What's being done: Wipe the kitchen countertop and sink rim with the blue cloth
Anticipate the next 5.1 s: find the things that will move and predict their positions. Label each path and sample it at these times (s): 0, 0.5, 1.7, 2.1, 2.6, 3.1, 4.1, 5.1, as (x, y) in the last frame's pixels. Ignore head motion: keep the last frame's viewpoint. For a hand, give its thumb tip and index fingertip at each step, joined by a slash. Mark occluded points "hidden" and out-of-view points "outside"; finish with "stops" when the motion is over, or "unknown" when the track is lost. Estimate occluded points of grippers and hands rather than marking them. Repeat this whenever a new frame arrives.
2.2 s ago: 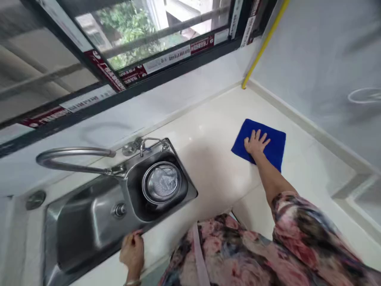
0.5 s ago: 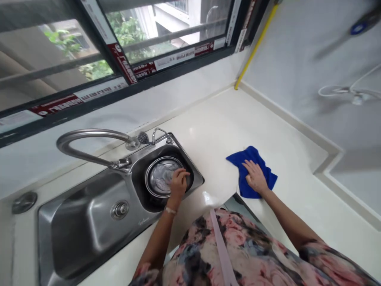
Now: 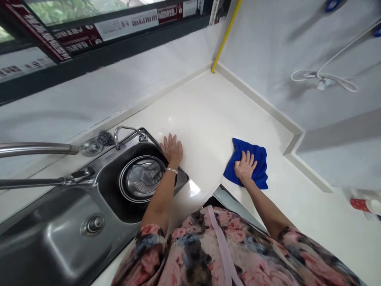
blue cloth: (246, 164) (206, 145) (269, 143) (250, 157) (232, 129) (194, 139) (214, 117) (203, 158)
left hand: (178, 142)/(175, 136) (178, 142)/(172, 135) (178, 140)/(170, 133) (178, 140)/(172, 134) (178, 142)/(172, 134) (173, 140)/(166, 133) (174, 143)/(171, 137) (185, 166)/(181, 154)
right hand: (237, 162)/(243, 152) (193, 149)/(191, 136) (265, 137)/(270, 133) (241, 153)/(247, 145) (223, 124)/(229, 117) (185, 145)/(180, 135) (204, 114)/(207, 106) (196, 167)/(187, 158)

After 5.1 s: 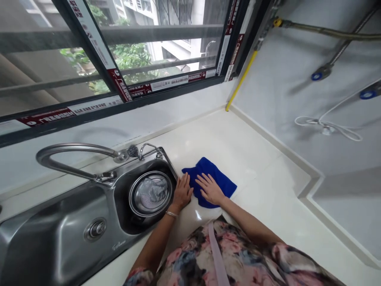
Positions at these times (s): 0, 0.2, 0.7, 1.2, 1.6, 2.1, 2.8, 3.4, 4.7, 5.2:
blue cloth: (209, 182) (228, 189) (242, 184) (207, 176) (201, 186) (194, 179) (181, 158) (184, 165) (239, 164) (198, 164)
left hand: (191, 186)/(189, 174) (182, 187)/(183, 181) (159, 201)/(159, 199) (169, 205)/(170, 204) (176, 201)/(175, 197) (177, 208)/(178, 202) (184, 211)/(186, 206) (184, 209)/(185, 204) (184, 206)/(186, 204) (183, 206)/(185, 202)
right hand: (201, 189)/(194, 180) (224, 194)/(217, 184) (231, 180)/(234, 169) (195, 180)/(192, 168) (189, 198)/(183, 193) (181, 185)/(176, 175) (169, 164)/(166, 154) (176, 173)/(171, 167) (230, 159)/(234, 152) (187, 167)/(186, 157)

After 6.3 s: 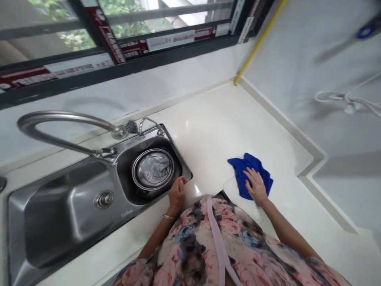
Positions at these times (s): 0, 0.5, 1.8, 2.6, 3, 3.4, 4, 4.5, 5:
blue cloth: (251, 176) (270, 176) (281, 155) (280, 160) (255, 176) (244, 185) (282, 165) (262, 144) (214, 151)
left hand: (180, 181)/(184, 179) (191, 149)/(193, 148) (192, 147)/(192, 147) (192, 147)/(193, 147) (195, 147)/(196, 145) (196, 148)/(196, 146) (193, 149)/(194, 149) (193, 150)/(194, 149) (193, 147)/(195, 147)
right hand: (246, 180)/(241, 171) (260, 172)/(266, 165) (275, 151)/(278, 145) (271, 155)/(279, 150) (245, 170)/(252, 163) (238, 185)/(241, 174) (278, 159)/(283, 154) (252, 137)/(260, 133) (204, 153)/(205, 142)

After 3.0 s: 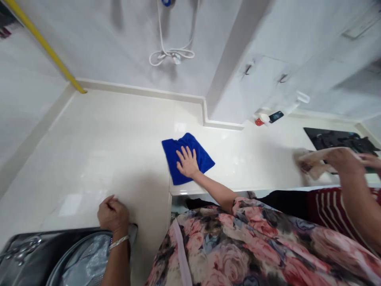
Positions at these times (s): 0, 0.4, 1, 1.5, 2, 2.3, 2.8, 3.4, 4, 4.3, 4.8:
blue cloth: (187, 158) (187, 174) (194, 130) (170, 129) (138, 179) (156, 192) (166, 184) (150, 217) (159, 204) (169, 179) (169, 176)
left hand: (112, 202)/(114, 197) (114, 202)/(116, 197) (113, 206)/(116, 201) (114, 206)/(117, 202) (108, 207)/(113, 200) (108, 209)/(114, 200) outside/(120, 278) outside outside outside outside
right hand: (177, 163)/(177, 151) (184, 179)/(178, 170) (188, 129)/(188, 123) (158, 132)/(160, 122) (129, 194)/(118, 185) (152, 204)/(140, 196) (160, 192)/(150, 184) (145, 240)/(131, 233) (161, 215)/(148, 212) (166, 187)/(158, 177) (166, 185)/(158, 174)

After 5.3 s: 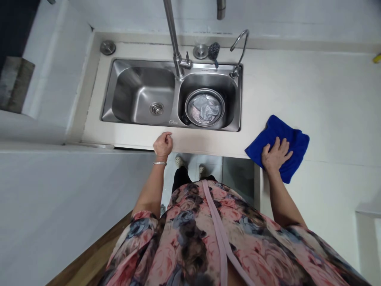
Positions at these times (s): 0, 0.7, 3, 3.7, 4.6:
blue cloth: (278, 149) (226, 144) (123, 139) (167, 137) (116, 112)
left hand: (168, 136)/(171, 134) (169, 141)/(172, 139) (50, 178)/(55, 170) (118, 131)/(118, 128) (118, 134)/(118, 131)
right hand: (269, 145)/(278, 138) (213, 140)/(219, 128) (123, 149)/(113, 149) (172, 147)/(156, 145) (115, 114)/(116, 115)

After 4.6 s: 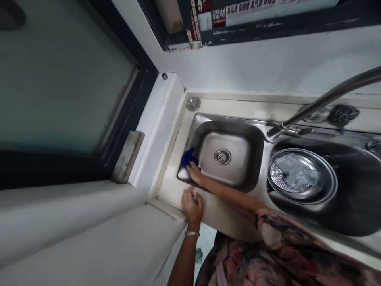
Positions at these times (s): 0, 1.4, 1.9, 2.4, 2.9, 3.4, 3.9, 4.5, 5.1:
blue cloth: (189, 158) (194, 162) (216, 148) (242, 132) (201, 133) (247, 144) (239, 181) (227, 121) (254, 155)

